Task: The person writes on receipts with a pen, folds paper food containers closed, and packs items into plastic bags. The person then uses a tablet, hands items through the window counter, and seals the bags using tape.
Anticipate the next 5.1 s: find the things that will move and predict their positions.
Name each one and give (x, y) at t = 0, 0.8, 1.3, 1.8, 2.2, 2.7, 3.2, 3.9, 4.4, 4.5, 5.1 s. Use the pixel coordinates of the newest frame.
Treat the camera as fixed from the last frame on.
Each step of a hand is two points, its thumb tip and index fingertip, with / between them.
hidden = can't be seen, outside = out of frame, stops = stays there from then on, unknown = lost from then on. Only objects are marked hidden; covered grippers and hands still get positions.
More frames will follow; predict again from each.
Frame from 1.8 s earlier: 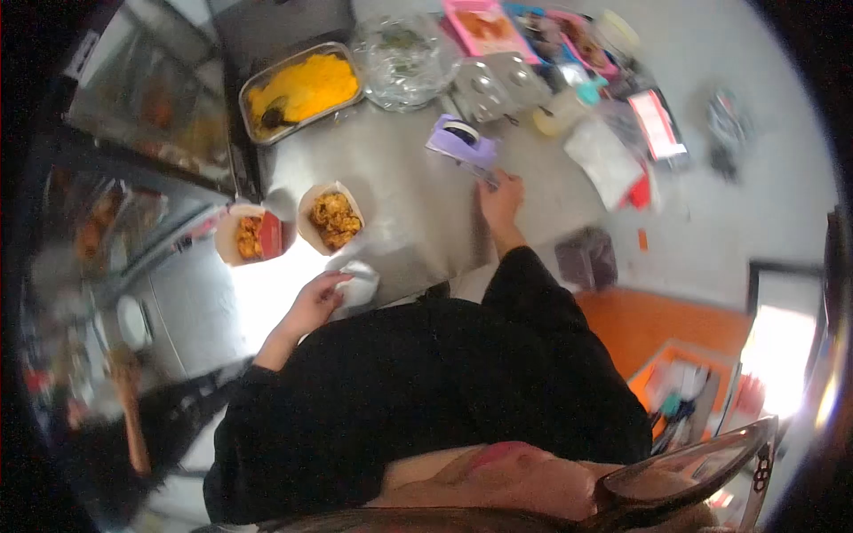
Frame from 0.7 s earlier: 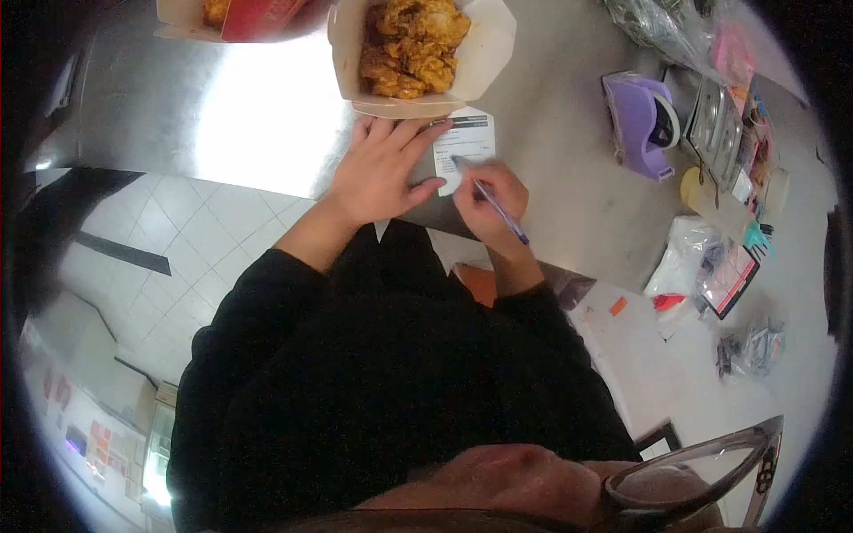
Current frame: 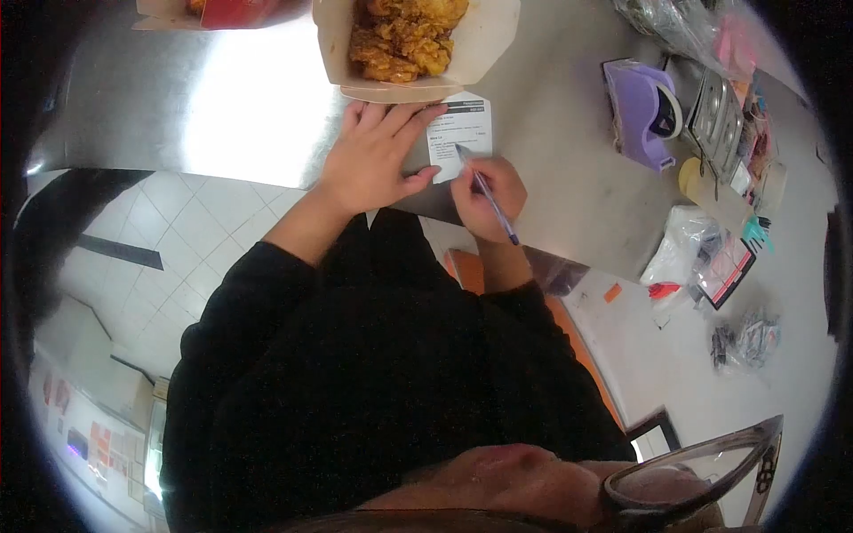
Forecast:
blue ballpoint pen: (488, 195) (495, 202) (482, 212) (508, 208) (604, 355) stops
white paper receipt: (460, 136) (459, 136) (458, 136) (457, 144) (565, 166) (592, 250) stops
red paper food box: (411, 37) (411, 37) (411, 37) (411, 37) (410, 23) (357, 103) (363, 125) (339, 149) (341, 158) (340, 162) (351, 158)
left hand: (426, 168)/(440, 107) (426, 166)/(442, 106) (425, 166)/(441, 106) (426, 168)/(438, 112) (365, 95)/(304, 28) (299, 122)/(290, 25) (337, 159)/(352, 26) (312, 229)/(297, 110) (315, 156)/(307, 132) (315, 159)/(307, 140) (342, 142)/(335, 126)
right hand: (466, 168)/(475, 163) (467, 176)/(479, 171) (460, 181)/(469, 176) (471, 175)/(485, 154) (543, 183)/(561, 178) (540, 75)/(486, 56) (364, 75)/(379, 71) (334, 162)/(385, 94) (357, 167)/(384, 93) (357, 173)/(385, 96) (364, 198)/(365, 118)

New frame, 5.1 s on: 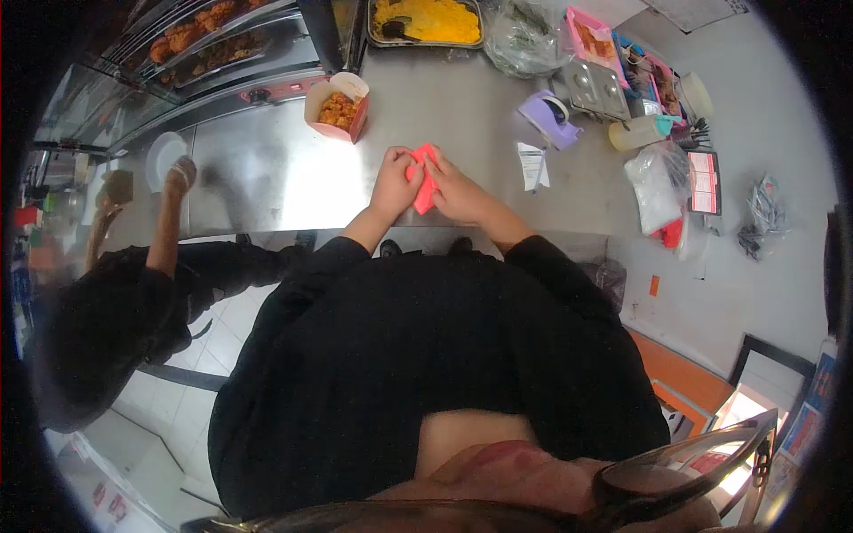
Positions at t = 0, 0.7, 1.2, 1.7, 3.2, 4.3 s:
red paper food box: (424, 179) (429, 163) (487, 123) stops
red paper food box: (339, 109) (339, 108) (378, 143) (401, 169) (400, 177) (402, 178)
left hand: (420, 167)/(414, 164) (347, 136)/(333, 144) (349, 131)/(357, 130) (386, 201)/(381, 159) (386, 178)/(380, 170) (394, 167)/(386, 165)
right hand: (435, 191)/(426, 155) (426, 185)/(442, 147) (441, 140)/(454, 109) (420, 209)/(419, 177) (400, 174)/(404, 146) (416, 188)/(406, 157)

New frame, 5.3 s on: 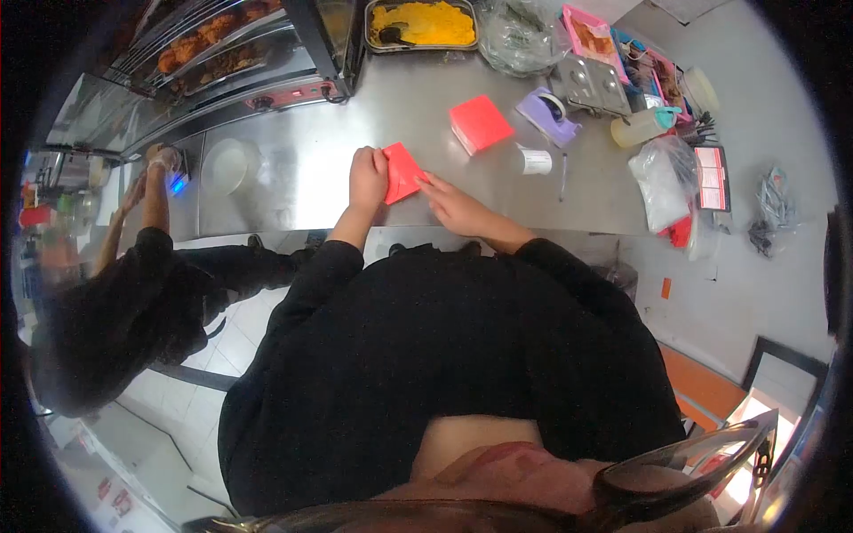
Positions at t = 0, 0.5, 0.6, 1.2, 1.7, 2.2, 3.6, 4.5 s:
white paper receipt: (534, 160) (534, 160) (537, 159) (481, 172) (407, 164) (391, 168) hidden (519, 154)
red paper food box: (480, 124) (480, 124) (480, 124) (480, 124) (480, 124) (480, 124) (472, 118) (534, 148)
red paper food box: (399, 173) (397, 171) (397, 171) (397, 171) (397, 171) (396, 173) hidden (508, 158)
left hand: (376, 152)/(374, 154) (515, 196)/(515, 183) (530, 171)/(526, 153) (476, 189)/(476, 165) (402, 181)/(394, 155) (384, 187)/(380, 161) unknown
right hand: (434, 204)/(419, 177) (587, 136)/(585, 133) (569, 122)/(568, 121) (575, 126)/(571, 128) (573, 143)/(576, 140) (438, 168)/(442, 167) (466, 136)/(488, 103) (700, 182)/(698, 182)

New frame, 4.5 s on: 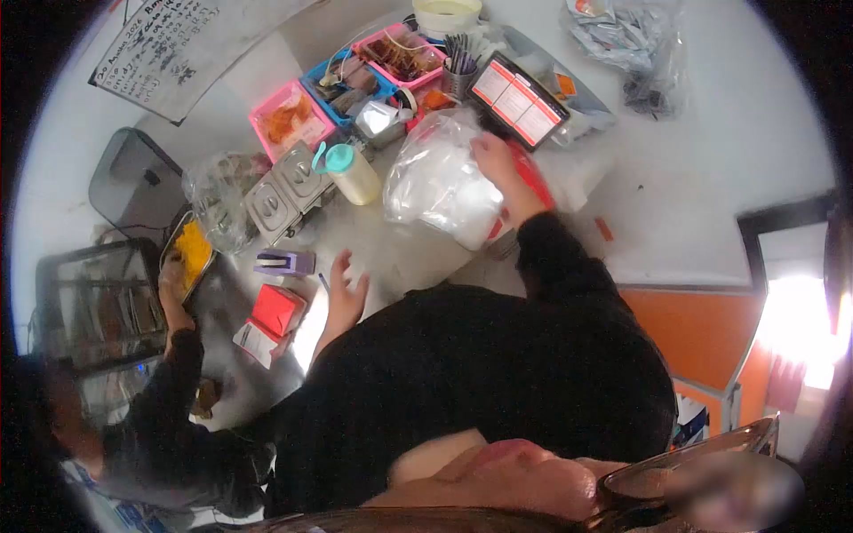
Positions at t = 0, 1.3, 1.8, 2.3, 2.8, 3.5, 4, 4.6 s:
clear plastic bag: (433, 167) (409, 235) (385, 246) (387, 246) (393, 242) (398, 250) (396, 251) (368, 270)
black plastic spoons: hidden hidden hidden hidden (701, 67) (710, 78) (717, 87) (364, 242)
left hand: (363, 279)/(346, 256) (347, 251)/(353, 258) (326, 282)/(335, 286) (334, 289)/(340, 288) (341, 292)/(345, 284) (346, 305)/(353, 287) (350, 295)/(351, 284) (351, 312)/(327, 286)
right hand: (468, 148)/(471, 146) (624, 100)/(621, 95) (675, 77)/(678, 81) (688, 62)/(688, 67) (712, 67)/(708, 63) (688, 98)/(688, 99) (720, 87)/(722, 81) (363, 243)/(367, 239)

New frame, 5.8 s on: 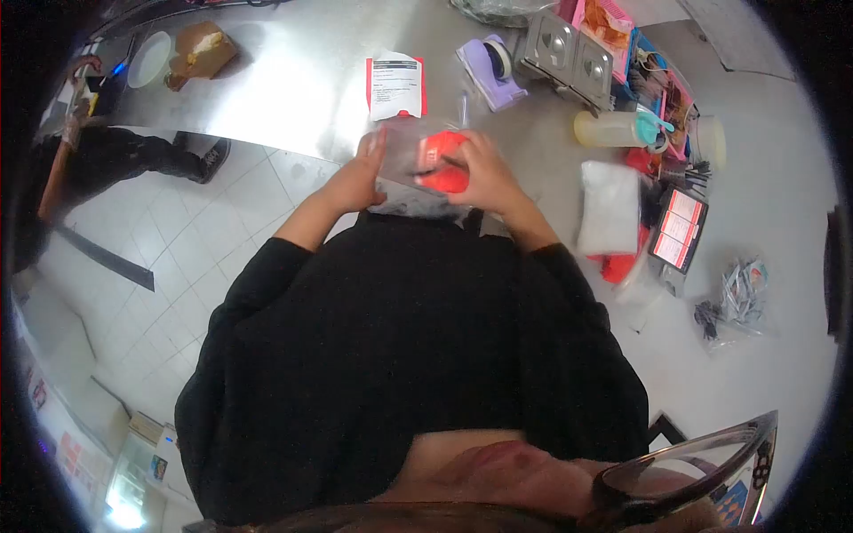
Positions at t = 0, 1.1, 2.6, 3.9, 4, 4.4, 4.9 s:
white paper receipt: (396, 87) (396, 87) (377, 89) (407, 156) (410, 154) (417, 181) (429, 229)
red paper food box: (444, 161) (449, 167) (448, 173) (459, 171) (458, 169) (479, 187) (519, 246)
red paper food box: (396, 91) (396, 91) (378, 92) (409, 161) (411, 159) (415, 183) (423, 226)
clear plastic bag: (416, 167) (416, 167) (419, 170) (442, 168) (455, 163) (473, 170) (510, 220)
black plastic spoons: (437, 165) (432, 180) (401, 171) hidden hidden hidden hidden
left hand: (387, 200)/(384, 127) (374, 175)/(375, 123) (385, 183)/(391, 143) (379, 169)/(380, 116) (378, 163)/(382, 107) (452, 150)/(467, 96) (525, 146)/(519, 163)
right hand: (446, 190)/(456, 145) (453, 184)/(453, 153) (386, 114)/(359, 57) (490, 169)/(483, 170) (512, 172)/(511, 169) (504, 172)/(511, 143) (679, 216)/(736, 233)

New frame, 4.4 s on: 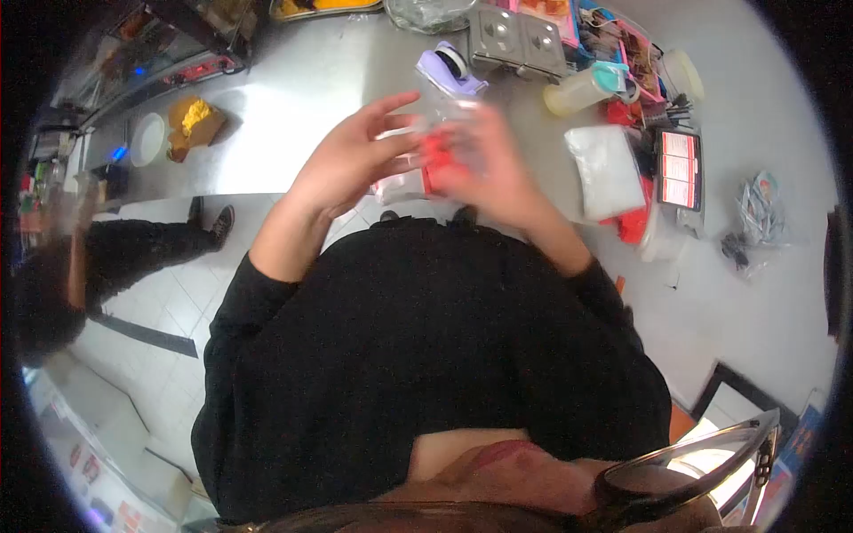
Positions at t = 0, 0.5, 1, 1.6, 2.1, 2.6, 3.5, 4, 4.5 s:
white paper receipt: (397, 176) (409, 203) (411, 171) hidden hidden hidden hidden hidden hidden
red paper food box: (444, 160) (476, 185) (488, 123) (411, 135) (399, 132) (400, 134) (411, 127) (407, 133) (409, 134)
red paper food box: (399, 180) (408, 208) (419, 178) (445, 163) (382, 167) (385, 167) (395, 188) (385, 181) (384, 180)
clear plastic bag: (437, 149) (466, 170) (425, 124) (402, 142) (389, 146) (393, 150) (398, 173) (399, 151) (402, 146)
left hand: (409, 135)/(413, 92) (468, 113)/(480, 135) (414, 100)/(434, 100) (394, 97)/(386, 97) (379, 148)/(367, 140) (385, 155)/(370, 137) (389, 154)/(398, 141) (391, 153)/(380, 134) (396, 152)/(392, 149)
right hand: (465, 144)/(465, 119) (581, 93)/(629, 72) (554, 89)/(574, 60) (456, 125)/(426, 133) (599, 64)/(595, 64) (572, 65)/(573, 65) (403, 151)/(401, 144) (407, 163)/(406, 156) (404, 150)/(405, 146)

